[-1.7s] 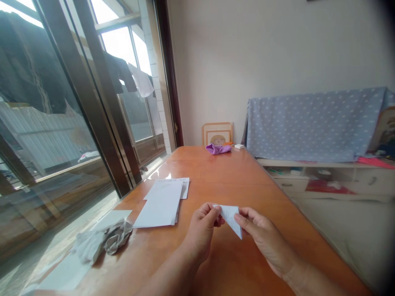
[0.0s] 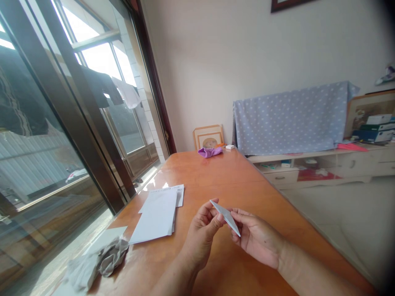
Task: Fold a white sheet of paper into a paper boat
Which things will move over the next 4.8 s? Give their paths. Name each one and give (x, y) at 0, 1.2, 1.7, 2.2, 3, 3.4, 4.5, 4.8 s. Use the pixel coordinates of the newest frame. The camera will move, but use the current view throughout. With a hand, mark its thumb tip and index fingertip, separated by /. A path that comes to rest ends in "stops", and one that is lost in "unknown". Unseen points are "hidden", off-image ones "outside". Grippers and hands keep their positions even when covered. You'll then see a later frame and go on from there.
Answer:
folded white paper boat: (226, 216) (220, 217) (225, 227) (228, 225) (229, 220) (227, 217) (225, 219) (223, 217)
left hand: (222, 216)/(219, 202) (222, 218)/(227, 220) (224, 228)/(231, 216) (226, 226)/(226, 214) (226, 219)/(224, 226) (224, 218)/(223, 225) (221, 214)/(220, 225) (219, 213)/(216, 225)
right hand: (232, 212)/(226, 211) (231, 213)/(224, 219) (229, 223)/(225, 225) (232, 222)/(228, 223) (233, 218)/(229, 218) (231, 215)/(230, 224) (229, 222)/(227, 230) (226, 230)/(224, 236)

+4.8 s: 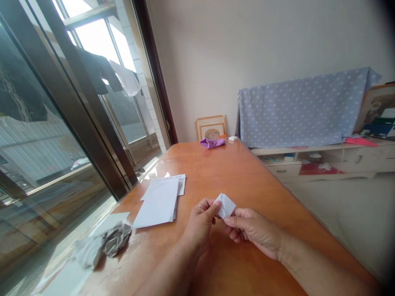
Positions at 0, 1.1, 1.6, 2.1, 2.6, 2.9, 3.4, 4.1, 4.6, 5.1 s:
folded white paper boat: (225, 206) (224, 207) (223, 210) (224, 213) (230, 219) (232, 222) (237, 221) (239, 211) (239, 209) (228, 201)
left hand: (221, 202)/(217, 214) (228, 211)/(225, 214) (226, 208)/(226, 216) (231, 211)/(228, 220) (236, 216)/(232, 225) (237, 218)/(234, 227) (232, 210)/(234, 228) (235, 212)/(240, 229) (239, 216)/(241, 230) (231, 209)/(234, 218)
right hand: (227, 219)/(225, 224) (227, 220)/(226, 228) (230, 210)/(230, 221) (230, 208)/(232, 217) (231, 211)/(234, 219) (231, 209)/(231, 217) (234, 205)/(234, 214) (241, 196)/(240, 205) (241, 196)/(241, 204) (234, 204)/(233, 210)

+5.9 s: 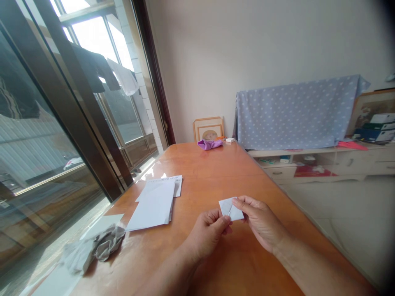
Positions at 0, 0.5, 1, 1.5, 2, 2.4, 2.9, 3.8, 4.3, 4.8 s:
folded white paper boat: (231, 209) (226, 208) (228, 206) (224, 207) (224, 217) (224, 219) (225, 218) (218, 200) stops
left hand: (230, 217)/(232, 228) (219, 216)/(219, 224) (220, 206)/(227, 220) (224, 210)/(228, 221) (219, 209)/(219, 214) (222, 212)/(223, 215) (218, 207)/(218, 210) (202, 196)/(201, 199) (201, 195)/(200, 200) (215, 202)/(216, 197)
right hand: (235, 200)/(233, 210) (233, 206)/(225, 197) (232, 203)/(232, 210) (231, 205)/(235, 216) (229, 214)/(228, 219) (228, 214)/(225, 217) (229, 209)/(226, 212) (236, 197)/(235, 201) stops

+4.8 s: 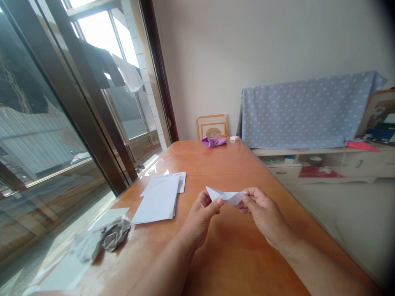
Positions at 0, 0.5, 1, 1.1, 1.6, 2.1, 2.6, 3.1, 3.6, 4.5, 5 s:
folded white paper boat: (225, 197) (222, 200) (225, 204) (225, 204) (230, 200) (229, 200) (231, 200) (230, 199) (228, 198) (232, 208) (232, 210)
left hand: (221, 199)/(221, 194) (220, 200)/(220, 197) (224, 202)/(222, 204) (223, 202)/(221, 205) (225, 203)/(226, 208) (224, 202)/(225, 210) (227, 204)/(229, 211) (226, 204)/(228, 211) (225, 203)/(226, 207) (231, 215)/(227, 216) (230, 210)/(225, 219)
right hand: (243, 194)/(241, 198) (242, 195)/(239, 199) (231, 205)/(228, 214) (231, 205)/(227, 212) (237, 201)/(235, 210) (236, 200)/(231, 208) (235, 204)/(234, 213) (235, 204)/(233, 212) (238, 202)/(235, 206) (232, 212)/(232, 218) (233, 213)/(235, 220)

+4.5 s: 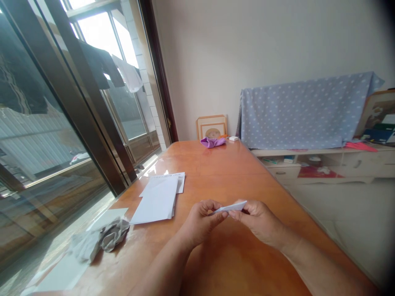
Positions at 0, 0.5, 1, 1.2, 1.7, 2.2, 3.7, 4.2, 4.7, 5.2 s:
folded white paper boat: (230, 208) (230, 210) (227, 209) (231, 211) (230, 210) (227, 207) (233, 202) (234, 200) (235, 200) (218, 194)
left hand: (229, 214)/(225, 216) (228, 210)/(223, 219) (226, 206)/(226, 219) (228, 208)/(227, 221) (226, 207)/(225, 219) (223, 204)/(222, 216) (228, 207)/(231, 220) (216, 200)/(221, 210) (222, 212)/(222, 200) (221, 202)/(217, 207)
right hand: (231, 212)/(230, 218) (231, 213)/(233, 220) (230, 210)/(230, 211) (230, 207)/(232, 215) (243, 194)/(239, 205) (235, 202)/(233, 216) (237, 198)/(237, 202) (239, 197)/(239, 199) (239, 197)/(240, 196) (236, 198)/(230, 204)

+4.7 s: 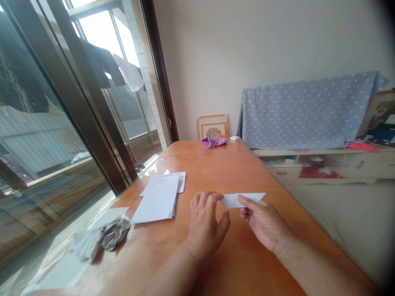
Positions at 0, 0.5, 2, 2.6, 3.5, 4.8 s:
folded white paper boat: (236, 200) (220, 194) (232, 225) (220, 210) (227, 213) (229, 218)
left hand: (223, 212)/(223, 200) (222, 202)/(218, 207) (215, 198)/(214, 205) (208, 194)/(207, 196) (216, 211)/(217, 210) (219, 203)/(217, 208)
right hand: (241, 197)/(242, 196) (238, 198)/(232, 204) (229, 221)/(241, 229) (231, 213)/(230, 221) (239, 211)/(240, 217) (233, 214)/(236, 220)

